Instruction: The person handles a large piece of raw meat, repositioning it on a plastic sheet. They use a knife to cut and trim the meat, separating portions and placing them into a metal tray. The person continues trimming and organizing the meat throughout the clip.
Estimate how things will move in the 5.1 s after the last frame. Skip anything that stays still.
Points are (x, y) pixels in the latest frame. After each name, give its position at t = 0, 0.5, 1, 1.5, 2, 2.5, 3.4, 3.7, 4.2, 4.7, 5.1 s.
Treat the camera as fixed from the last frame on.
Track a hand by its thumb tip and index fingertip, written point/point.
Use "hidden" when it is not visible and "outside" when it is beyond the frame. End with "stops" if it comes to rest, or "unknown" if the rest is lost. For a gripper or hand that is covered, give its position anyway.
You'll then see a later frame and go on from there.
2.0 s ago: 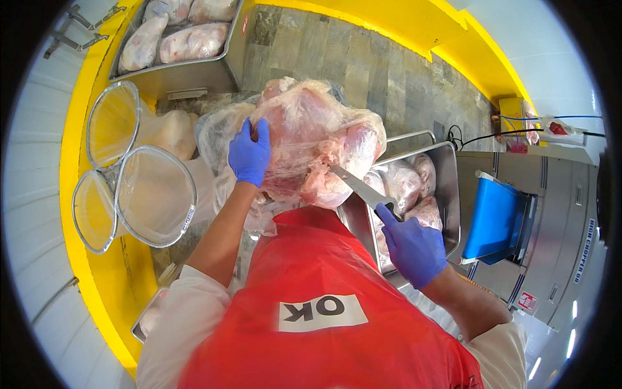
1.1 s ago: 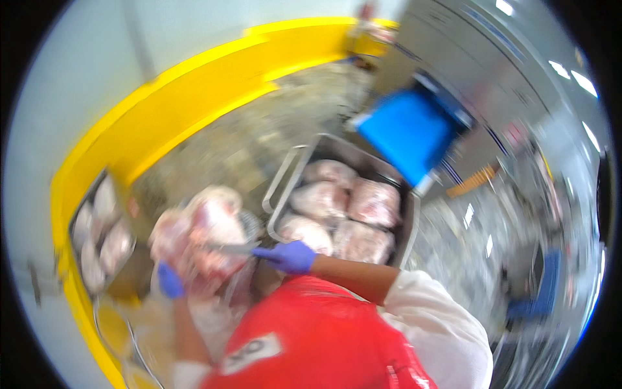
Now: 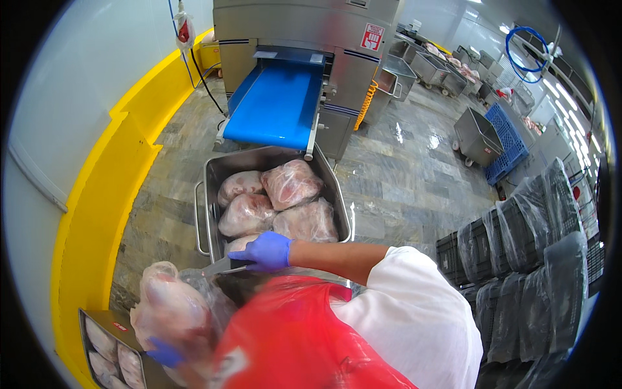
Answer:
long knife with black handle: (227, 264) (192, 285) (153, 291) (157, 282) (189, 283) (172, 284) (190, 297) (202, 301) (211, 307) (205, 304) (213, 296)
left hand: (151, 335)/(148, 347) (156, 335)/(152, 349) (156, 339)/(152, 353) (158, 340)/(156, 350) (157, 344)/(155, 354) (155, 338)/(153, 349) (155, 332)/(154, 345) (144, 317)/(131, 327) (142, 321)/(137, 325) (140, 324)/(139, 324) (160, 327)/(149, 327)
right hand: (250, 269)/(234, 256) (225, 272)/(204, 273) (159, 270)/(154, 276) (159, 261)/(156, 269) (209, 268)/(191, 274) (192, 263)/(177, 271) (209, 290)/(196, 286) (231, 301)/(213, 295) (243, 313)/(222, 306) (236, 312)/(220, 301) (248, 299)/(232, 289)

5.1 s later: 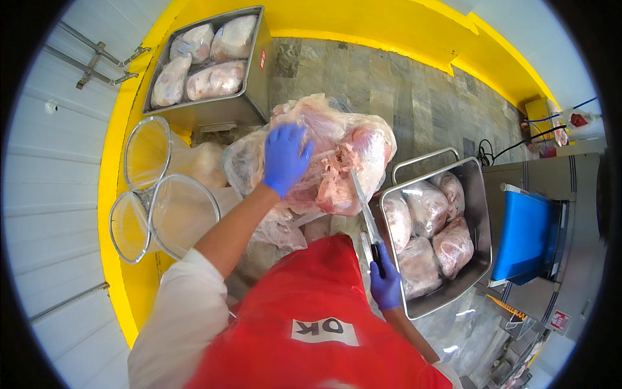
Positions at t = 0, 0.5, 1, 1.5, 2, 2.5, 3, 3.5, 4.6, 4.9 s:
long knife with black handle: (368, 219) (396, 211) (396, 207) (383, 204) (391, 176) (411, 157) (399, 152) (388, 150) (389, 193) (397, 197)
large raw meat piece in plastic wrap: (330, 156) (328, 153) (328, 155) (328, 156) (329, 157) (316, 156) (324, 153) (330, 153) stops
left hand: (311, 145)/(304, 128) (330, 174)/(336, 161) (316, 177)/(311, 163) (314, 150)/(314, 153) (326, 130)/(324, 136) (330, 194)/(322, 192) (294, 127)/(275, 112) (295, 125)/(289, 112) (325, 159)/(314, 145) (324, 138)/(320, 130)
right hand: (373, 264)/(382, 244) (406, 259)/(414, 239) (410, 249)/(416, 229) (411, 248)/(412, 224) (426, 212)/(414, 188) (451, 191)/(439, 168) (440, 174)/(426, 156) (425, 175)/(408, 155) (406, 231)/(404, 213) (417, 238)/(417, 218)

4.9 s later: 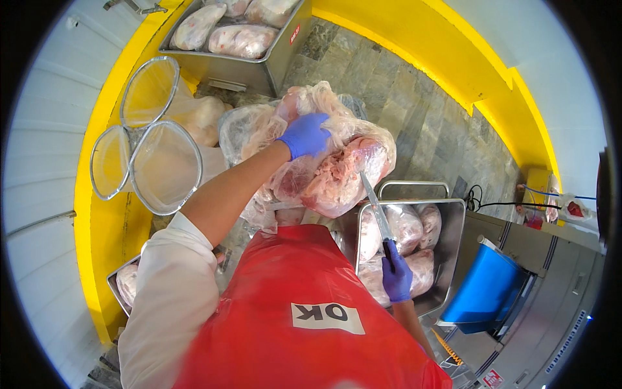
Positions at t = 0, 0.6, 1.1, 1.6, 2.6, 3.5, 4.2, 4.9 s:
long knife with black handle: (379, 214) (412, 185) (407, 171) (388, 202) (399, 200) (383, 203) (379, 207) (384, 222)
left hand: (329, 134)/(328, 124) (308, 123)/(301, 92) (309, 131)/(300, 97) (298, 129)/(299, 98) (313, 121)/(297, 91) (306, 122)/(294, 92) (308, 123)/(294, 94) (310, 118)/(295, 90)
right hand: (384, 259)/(391, 241) (435, 223)/(432, 201) (428, 199)/(421, 178) (388, 230)/(391, 213) (425, 239)/(419, 215) (392, 233)/(388, 214) (387, 238)/(388, 219) (401, 269)/(402, 246)

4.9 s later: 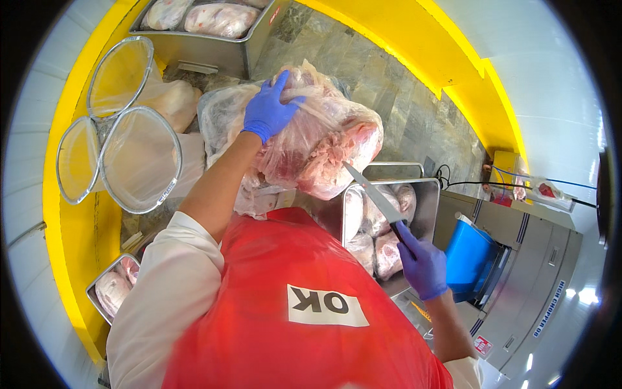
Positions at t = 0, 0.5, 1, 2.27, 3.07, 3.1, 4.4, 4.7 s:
long knife with black handle: (381, 202) (376, 183) (355, 198) (388, 188) (364, 204) (364, 204) (364, 196) (362, 198)
right hand: (401, 247)/(401, 224) (398, 214)/(390, 194) (360, 225)/(361, 206) (430, 229)/(421, 203) (386, 245)/(380, 219) (383, 245)/(378, 219) (388, 230)/(384, 207) (381, 231)/(379, 210)

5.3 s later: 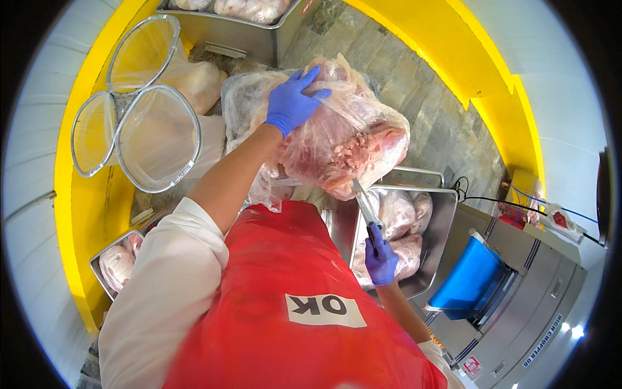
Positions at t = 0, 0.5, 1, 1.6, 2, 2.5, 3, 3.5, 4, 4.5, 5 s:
long knife with black handle: (367, 211) (367, 198) (397, 217) (381, 213) (401, 208) (385, 214) (396, 199) (411, 175) (409, 168) (395, 182) (384, 180)
left hand: (327, 94)/(317, 68) (329, 93)/(316, 67) (328, 197)/(331, 164) (331, 236)/(341, 217) (333, 175)/(334, 149) (332, 194)/(339, 174) (318, 103)/(293, 74) (314, 102)/(296, 75) (312, 103)/(296, 77) (309, 100)/(296, 78) (308, 97)/(297, 76)
right hand: (368, 240)/(373, 225) (371, 242)/(381, 222) (399, 268)/(413, 246) (391, 259)/(398, 235) (402, 258)/(414, 236) (393, 259)/(401, 237) (416, 238)/(415, 216) (444, 200)/(432, 181) (445, 188)/(432, 171) (420, 210)/(412, 188) (404, 207)/(401, 192)

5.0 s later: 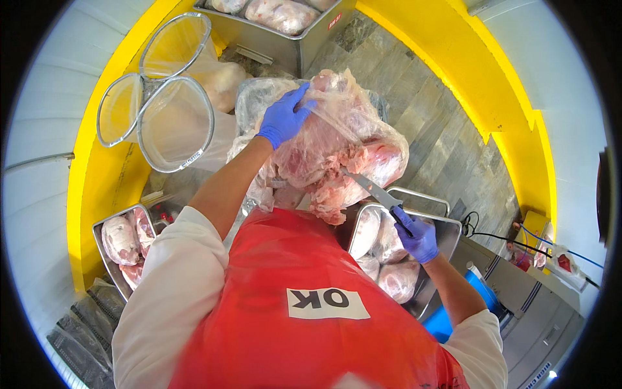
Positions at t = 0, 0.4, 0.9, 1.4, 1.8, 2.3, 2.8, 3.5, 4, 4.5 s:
long knife with black handle: (379, 194) (379, 201) (382, 217) (372, 204) (371, 229) (360, 225) (358, 231) (359, 222) (328, 235) (320, 218)
left hand: (313, 105)/(306, 84) (315, 100)/(308, 79) (317, 104)/(310, 82) (319, 105)/(312, 82) (320, 102)/(303, 85) (312, 107)/(293, 93) (328, 175)/(340, 160) (316, 138)/(325, 115) (340, 127)/(350, 97) (350, 123)/(359, 88)
right hand: (397, 225)/(394, 209) (385, 232)/(387, 216) (392, 258)/(396, 235) (392, 234)/(387, 209) (375, 270)/(384, 245) (354, 266)/(366, 246) (352, 271)/(368, 252) (359, 264)/(373, 241) (314, 275)/(331, 259) (300, 255)/(319, 241)

